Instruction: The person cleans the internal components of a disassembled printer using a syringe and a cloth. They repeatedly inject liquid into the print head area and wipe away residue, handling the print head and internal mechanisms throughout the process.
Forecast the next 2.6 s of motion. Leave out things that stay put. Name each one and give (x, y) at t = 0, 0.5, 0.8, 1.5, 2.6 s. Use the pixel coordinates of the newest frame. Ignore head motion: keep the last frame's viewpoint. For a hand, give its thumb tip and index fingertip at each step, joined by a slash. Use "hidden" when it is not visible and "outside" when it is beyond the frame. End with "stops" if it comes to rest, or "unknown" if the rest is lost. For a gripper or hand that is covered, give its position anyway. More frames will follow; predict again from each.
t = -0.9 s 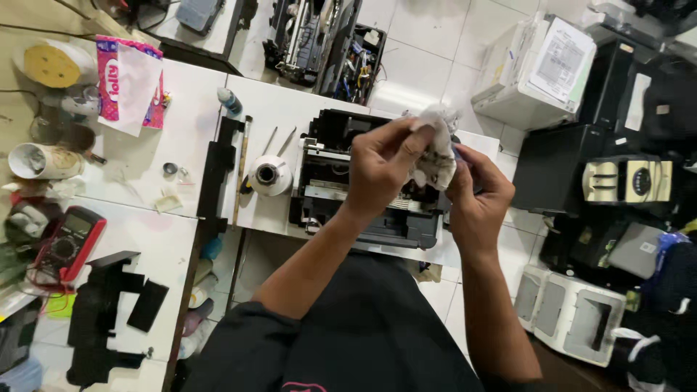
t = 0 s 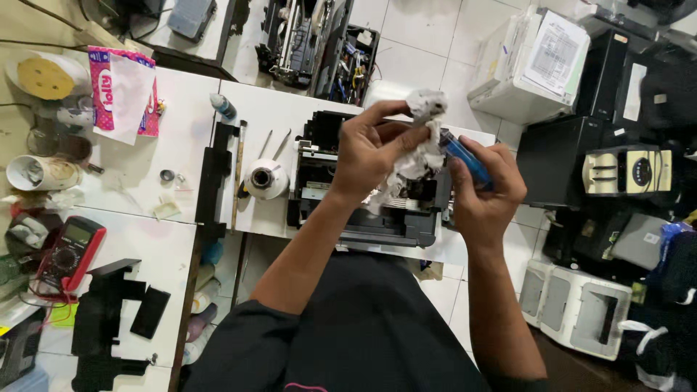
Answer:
ink-stained white tissue: (416, 147) (449, 145) (440, 148) (401, 145) (402, 163)
syringe with blue liquid: (466, 161) (476, 178) (456, 173) (451, 174) (449, 174)
left hand: (431, 136)/(424, 108) (434, 160)/(443, 145) (431, 152)/(437, 144) (405, 130)/(396, 111) (406, 145)/(400, 139)
right hand: (455, 155)/(464, 137) (458, 171)/(458, 158) (447, 166)/(461, 152) (438, 168)/(446, 152) (460, 172)/(440, 161)

